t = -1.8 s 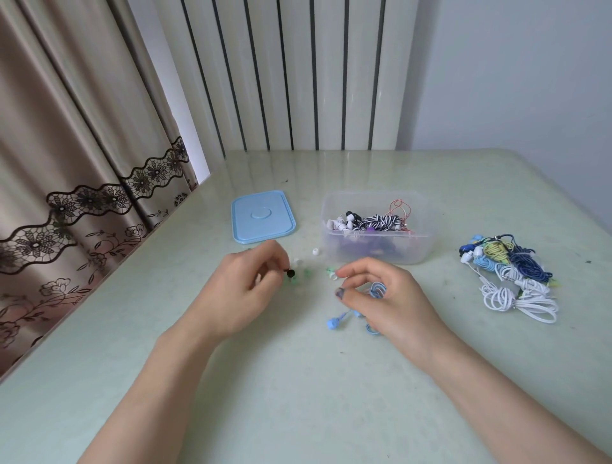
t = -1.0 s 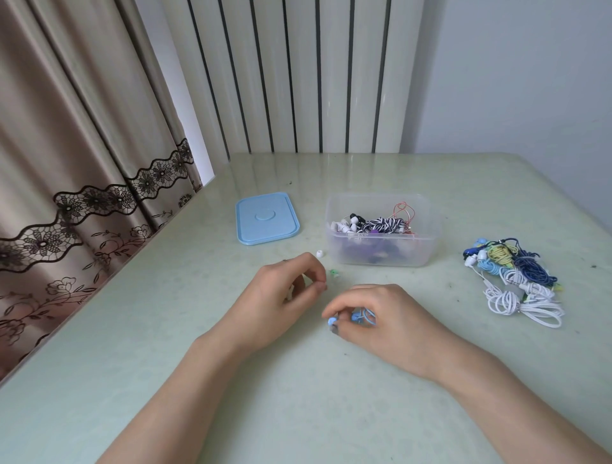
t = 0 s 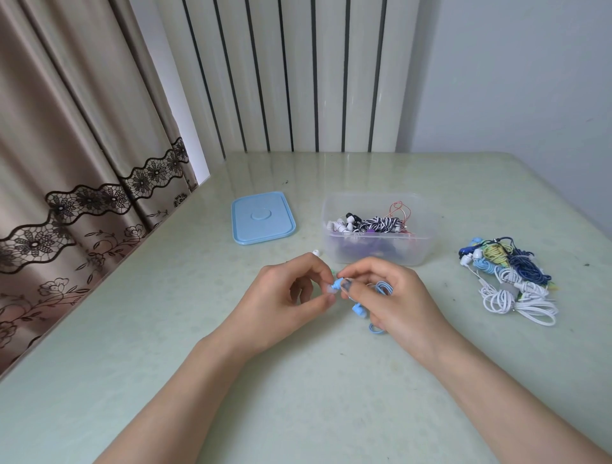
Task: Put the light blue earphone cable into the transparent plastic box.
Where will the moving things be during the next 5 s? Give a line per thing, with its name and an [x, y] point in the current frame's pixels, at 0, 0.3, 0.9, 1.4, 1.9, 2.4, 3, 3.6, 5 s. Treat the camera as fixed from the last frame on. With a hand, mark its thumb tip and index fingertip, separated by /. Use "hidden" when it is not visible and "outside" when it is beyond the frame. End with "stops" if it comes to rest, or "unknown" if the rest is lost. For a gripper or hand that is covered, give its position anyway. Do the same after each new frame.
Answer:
light blue earphone cable: [376, 298] [377, 298] [380, 306] [380, 306] [380, 308] [379, 309] [382, 310] [384, 308] [365, 213]
translucent ear tip: [331, 288] [335, 286] [338, 285] [340, 283] [341, 282] [341, 283] [345, 282] [347, 275] hidden
left hand: [330, 294]/[328, 289] [333, 289]/[337, 286] [337, 290]/[339, 284] [336, 284]/[337, 281] [338, 283]/[342, 280] [337, 282]/[341, 281] [341, 277]/[337, 284] [347, 278]/[349, 274] [336, 206]/[350, 206]
right hand: [342, 280]/[340, 279] [347, 278]/[340, 278] [351, 280]/[350, 284] [351, 280]/[350, 284] [352, 279]/[351, 284] [352, 280]/[349, 285] [351, 280]/[349, 285] [356, 277]/[345, 280] [370, 187]/[360, 192]

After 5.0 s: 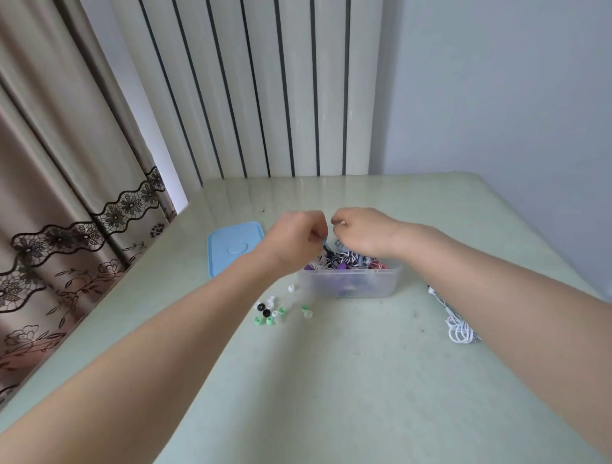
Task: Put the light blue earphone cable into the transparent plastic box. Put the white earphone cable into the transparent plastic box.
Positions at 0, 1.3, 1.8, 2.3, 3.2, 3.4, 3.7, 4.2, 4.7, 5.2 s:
light blue earphone cable: [338, 246] [352, 254] stops
white earphone cable with gray strap: [460, 327] hidden [361, 289] [375, 247] [308, 287] [286, 380] [295, 418] [321, 379] [363, 375] [349, 371]
dark blue earphone cable: [481, 304] [481, 304] [355, 360] [297, 347] stops
left hand: [309, 241]/[322, 241] [332, 300]/[339, 271] [339, 315]/[343, 327] [332, 283]/[361, 286] [267, 287]/[263, 314] [253, 300]/[248, 321] [278, 312]/[266, 331] [286, 278]/[294, 288] [305, 313]/[308, 309] [288, 308]/[290, 309]
right hand: [339, 223]/[331, 225] [418, 288]/[402, 285] [357, 270]/[369, 258] [381, 226]/[398, 218] [319, 271]/[316, 263] [287, 343]/[288, 349] [278, 363]/[281, 331] [318, 305]/[314, 291] [317, 302]/[312, 288] [316, 303]/[314, 295]

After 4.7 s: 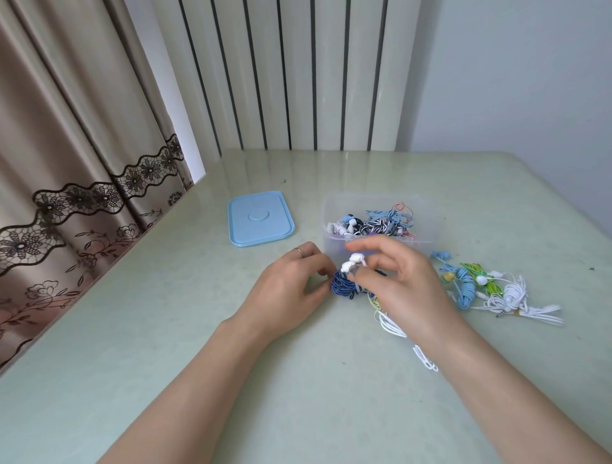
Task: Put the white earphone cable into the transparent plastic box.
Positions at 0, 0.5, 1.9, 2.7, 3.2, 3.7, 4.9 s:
white earphone cable with gray strap: [405, 338] [390, 331] [386, 338] [367, 351] [367, 351] [367, 360] [374, 350]
white ear tip: hidden hidden [339, 269] [341, 268] [339, 268] [314, 318] [342, 325]
left hand: [331, 281]/[334, 276] [313, 274]/[315, 275] [337, 268]/[341, 264] [336, 272]/[341, 270] [331, 263]/[339, 264] [308, 260]/[317, 251] [317, 269]/[327, 266]
right hand: [349, 265]/[344, 249] [348, 266]/[346, 257] [349, 268]/[346, 272] [353, 268]/[361, 272] [348, 271]/[349, 274] [338, 308]/[320, 296] [349, 281]/[338, 281]

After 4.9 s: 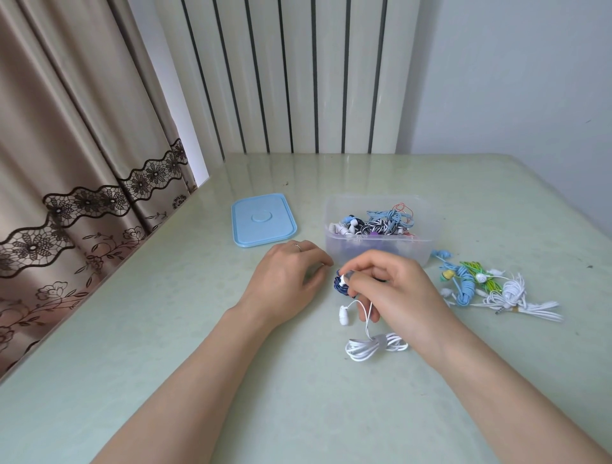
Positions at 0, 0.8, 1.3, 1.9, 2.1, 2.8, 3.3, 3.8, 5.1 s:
white earphone cable with gray strap: [376, 344] [379, 345] [371, 345] [372, 346] [372, 347] [378, 363] [379, 370] [380, 258] [360, 227]
dark blue earphone cable: [342, 284] [342, 284] [342, 284] [342, 284] [342, 284] [342, 284] [342, 284] [342, 284] [360, 282]
white ear tip: hidden [334, 271] [339, 271] [342, 273] [344, 275] [365, 341] [388, 396] hidden hidden
left hand: [320, 268]/[329, 265] [335, 278]/[331, 270] [334, 278]/[336, 269] [343, 280]/[341, 272] [344, 282]/[342, 274] [359, 357]/[354, 311] [374, 403]/[363, 336] [365, 267]/[359, 248] [329, 252]/[333, 248]
right hand: [351, 278]/[340, 278] [351, 269]/[347, 268] [353, 266]/[351, 267] [356, 269]/[354, 268] [355, 270]/[354, 271] [373, 321]/[359, 319] [383, 375]/[356, 341] [390, 264]/[381, 254] [369, 285]/[356, 264]

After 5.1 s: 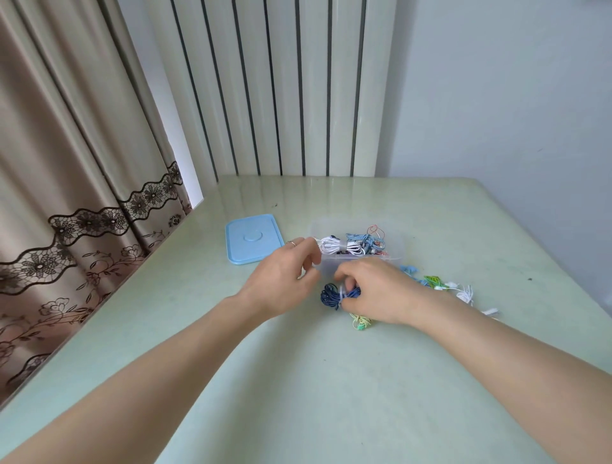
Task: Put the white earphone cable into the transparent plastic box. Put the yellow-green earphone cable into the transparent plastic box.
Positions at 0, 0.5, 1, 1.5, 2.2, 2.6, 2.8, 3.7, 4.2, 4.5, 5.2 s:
yellow-green earphone cable: [361, 321] [361, 321] [361, 321] [354, 313] [345, 305] [332, 298] [335, 297] [319, 298] [318, 297] [320, 298] [345, 310]
dark blue earphone cable: [338, 295] [370, 261] [381, 245] [347, 339] [344, 357] stops
green ear tip: hidden hidden hidden hidden [303, 282] [306, 284] [308, 283] [312, 287] [311, 285] [314, 286] [316, 287]
left hand: [311, 269]/[315, 265] [318, 293]/[333, 273] [319, 289]/[327, 286] [311, 288]/[314, 289] [302, 288]/[301, 285] [307, 293]/[307, 285] [315, 291]/[310, 284] [311, 291]/[306, 285] [313, 292]/[307, 286] [311, 293]/[313, 286] [314, 291]/[315, 286]
right hand: [345, 297]/[335, 279] [367, 263]/[367, 261] [376, 243]/[373, 238] [333, 326]/[334, 328] [345, 298]/[349, 296] [332, 280]/[324, 281] [335, 283]/[322, 280] [326, 284]/[316, 279] [328, 282]/[322, 280] stops

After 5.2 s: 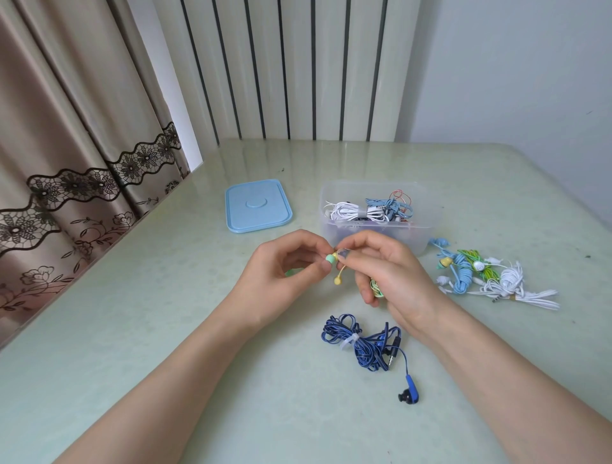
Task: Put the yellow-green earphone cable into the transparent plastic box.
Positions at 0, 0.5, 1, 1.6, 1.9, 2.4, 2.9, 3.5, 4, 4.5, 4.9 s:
yellow-green earphone cable: [374, 285] [378, 287] [379, 285] [379, 278] [368, 291] [338, 274] [338, 276] [342, 276] [344, 276] [375, 287] [381, 283]
green ear tip: [330, 258] [330, 262] [334, 260] [338, 243] [335, 283] [337, 288] [337, 289] [339, 288] [342, 289] [343, 288] [345, 293]
green ear tip: hidden hidden hidden hidden hidden hidden hidden hidden [320, 253] [328, 256] [333, 255]
left hand: [327, 263]/[329, 258] [326, 266]/[330, 260] [328, 261]/[333, 260] [347, 289]/[337, 270] [319, 249]/[319, 256] [263, 256]/[273, 253] [284, 271]/[288, 269] [314, 247]/[315, 256] [308, 247]/[314, 256] [320, 257]/[331, 256] [325, 253]/[337, 253]
right hand: [341, 254]/[338, 254] [339, 256]/[336, 258] [340, 256]/[338, 259] [348, 245]/[349, 247] [333, 265]/[328, 247] [334, 260]/[336, 258] [334, 262]/[328, 257] [334, 258]/[337, 256] [337, 256]/[339, 255] [340, 256]/[337, 257] [345, 256]/[344, 256]

